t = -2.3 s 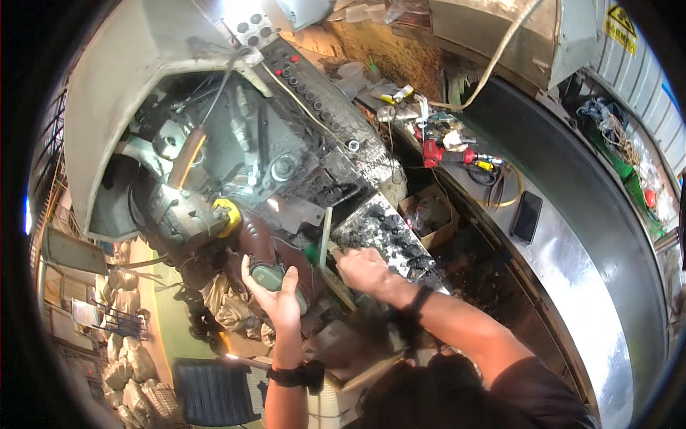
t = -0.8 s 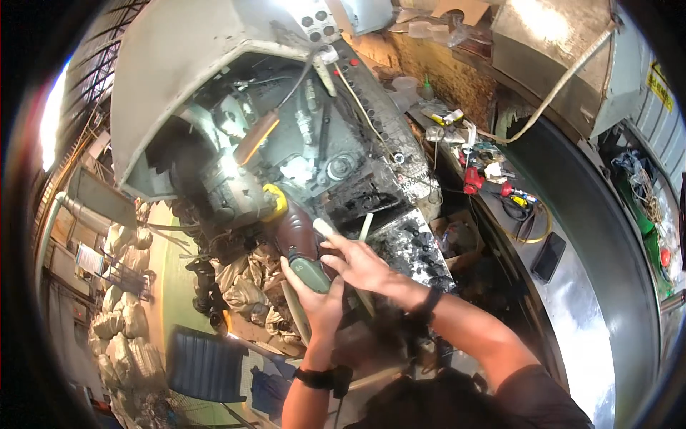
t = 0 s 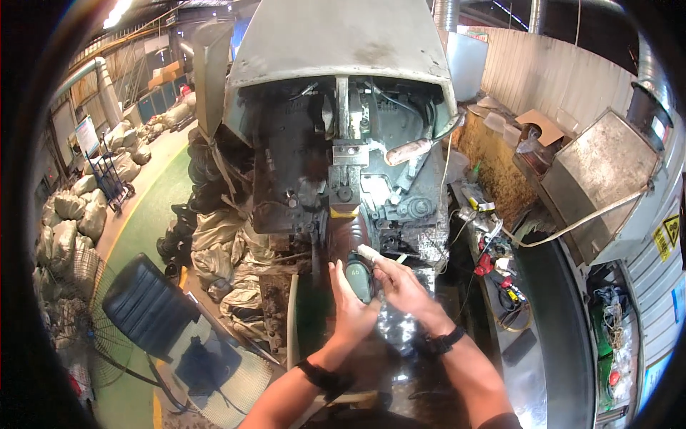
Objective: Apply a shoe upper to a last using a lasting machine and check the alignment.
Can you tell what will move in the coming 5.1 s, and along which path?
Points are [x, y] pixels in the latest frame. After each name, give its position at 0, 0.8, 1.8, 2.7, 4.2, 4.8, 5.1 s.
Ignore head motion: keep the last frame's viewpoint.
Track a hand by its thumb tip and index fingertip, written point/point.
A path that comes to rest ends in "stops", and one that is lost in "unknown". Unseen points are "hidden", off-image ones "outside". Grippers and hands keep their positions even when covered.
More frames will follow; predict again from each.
brown leather boot on a green last: [350, 251] [335, 260] [497, 391] [556, 398] [570, 397] [546, 406] [556, 409]
left hand: [377, 294]/[335, 262] [315, 264]/[320, 260] [513, 362]/[518, 356] [575, 391]/[575, 374] [612, 331]/[611, 343] [609, 376]/[615, 365] [595, 359]/[591, 377]
right hand: [378, 274]/[367, 246] [362, 285]/[401, 256] [532, 372]/[551, 351] [581, 399]/[603, 378] outside/[579, 424] outside outside

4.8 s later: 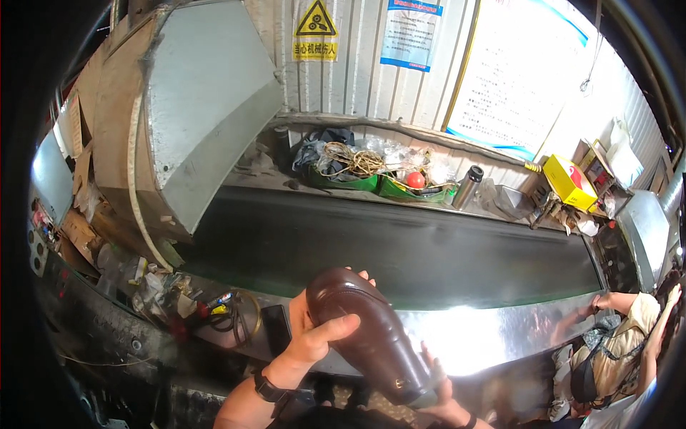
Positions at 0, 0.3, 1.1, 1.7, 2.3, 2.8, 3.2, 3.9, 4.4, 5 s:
brown leather boot on a green last: [372, 335] [376, 337] [541, 277] stops
left hand: [356, 318]/[355, 274] [331, 276]/[364, 277] [300, 348]/[298, 343] [338, 335]/[337, 318] [317, 351]/[328, 314] [311, 350]/[324, 311] [311, 349]/[326, 310] [312, 350]/[327, 310] [336, 343]/[352, 315] [249, 251]/[246, 239]
right hand: [430, 364]/[418, 349] [407, 399]/[444, 349] [455, 291]/[454, 288] [424, 357]/[423, 347] [422, 360]/[441, 324] [426, 346]/[429, 327] [428, 345]/[431, 325] [434, 345]/[432, 327] [452, 354]/[459, 342] [444, 344]/[451, 320]

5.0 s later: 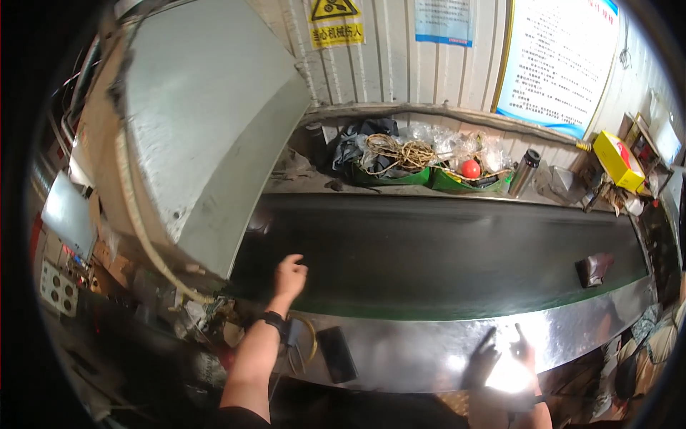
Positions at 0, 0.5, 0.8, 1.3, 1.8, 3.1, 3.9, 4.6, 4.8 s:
brown fur-lined boot upper: [259, 222] [274, 213] [377, 278] [406, 291] [414, 298] [481, 318] [493, 375] [458, 392] [457, 394]
green shoe last: hidden hidden hidden hidden hidden [390, 304] [427, 329] stops
left hand: [304, 268]/[300, 255] [281, 228]/[275, 226] [292, 237]/[289, 234] [236, 242]/[230, 249] [233, 234]/[223, 237] [383, 347]/[395, 330] [450, 322]/[450, 315] [441, 343]/[435, 342] [443, 347]/[435, 346]
right hand: [511, 349]/[518, 325] [440, 315]/[453, 299] [425, 286]/[442, 286] [453, 308]/[462, 306] [460, 315]/[469, 312] [517, 336]/[502, 330] [538, 390]/[527, 389] [521, 390]/[505, 375] [519, 391]/[504, 376]

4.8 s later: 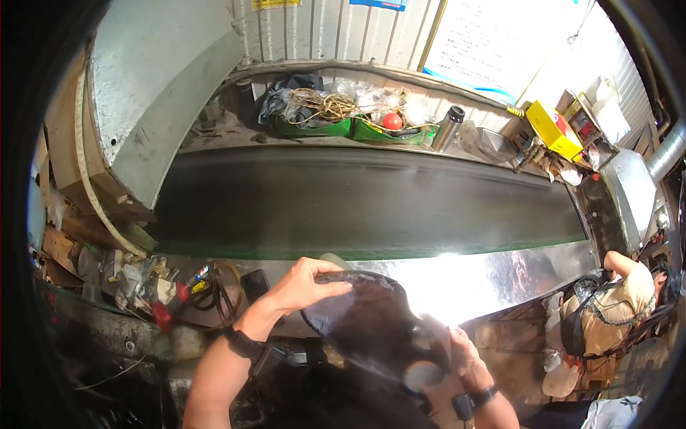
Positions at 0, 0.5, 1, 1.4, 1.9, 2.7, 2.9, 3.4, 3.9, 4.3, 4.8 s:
brown fur-lined boot upper: [373, 325] [369, 320] [360, 299] [371, 326] [341, 331] outside outside outside outside outside outside
green shoe last: [334, 262] [334, 262] [373, 324] [396, 357] [384, 372] outside outside outside outside outside outside
left hand: [352, 276]/[347, 279] [317, 256]/[327, 267] [328, 246]/[323, 253] [348, 281]/[327, 279] [304, 293]/[296, 292] unknown
right hand: [448, 331]/[431, 317] [424, 363]/[436, 327] [368, 355]/[397, 320] [394, 374]/[400, 338] [383, 350]/[386, 303] outside outside outside outside outside outside/[177, 426]

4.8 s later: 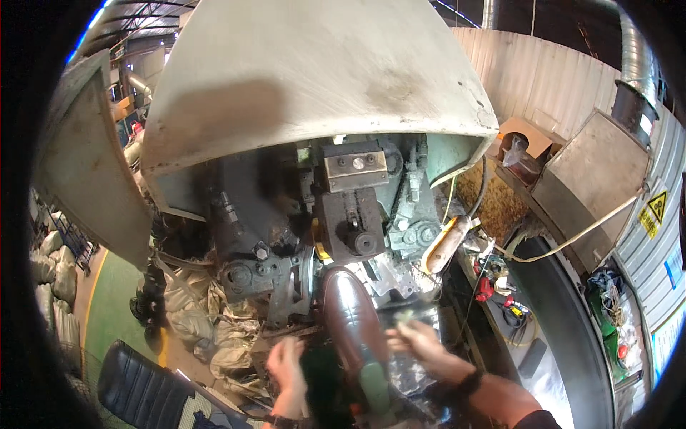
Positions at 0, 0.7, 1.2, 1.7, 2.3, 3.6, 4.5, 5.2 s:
brown fur-lined boot upper: [354, 322] [349, 321] [344, 324] [346, 328] [350, 329] [366, 343] [384, 380] [492, 397]
green shoe last: [374, 384] [360, 357] [338, 355] [332, 359] [331, 358] [352, 379] [440, 352] [528, 393]
left hand: [286, 340]/[291, 340] [378, 377]/[335, 342] [376, 370]/[332, 341] [374, 374]/[331, 340] [369, 374]/[327, 341] [350, 349]/[367, 347] [311, 369]/[326, 345] [471, 379]/[490, 359]
right hand: [403, 323]/[398, 319] [407, 362]/[404, 346] [407, 359]/[404, 348] [410, 358]/[407, 348] [410, 357]/[408, 350] [420, 353]/[419, 342] [441, 399]/[438, 351] [537, 418]/[518, 406]

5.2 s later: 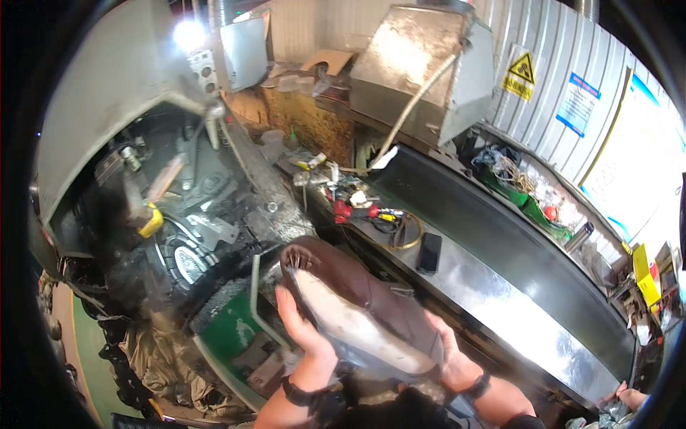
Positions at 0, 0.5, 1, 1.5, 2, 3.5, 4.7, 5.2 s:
brown fur-lined boot upper: [362, 308] [443, 284] [462, 282] [471, 292] [476, 300] [585, 316] hidden hidden
green shoe last: [431, 287] [512, 275] [520, 279] [527, 281] hidden hidden hidden hidden
black shoe on a last with white insole: [384, 159] [384, 159] [384, 159] [384, 159] [384, 159] [384, 159] [482, 294] [453, 329]
left hand: [275, 290]/[298, 266] [483, 254]/[438, 223] [497, 253]/[467, 220] [496, 251]/[479, 229] [474, 229]/[488, 242] [380, 190]/[379, 183] [495, 235]/[491, 231] [541, 277]/[548, 269]
right hand: [428, 315]/[405, 309] [509, 284]/[496, 278] [519, 288]/[503, 285] [523, 285]/[515, 285] [522, 295]/[512, 297] [477, 357]/[482, 347] [506, 261]/[517, 259] [494, 312]/[519, 283]

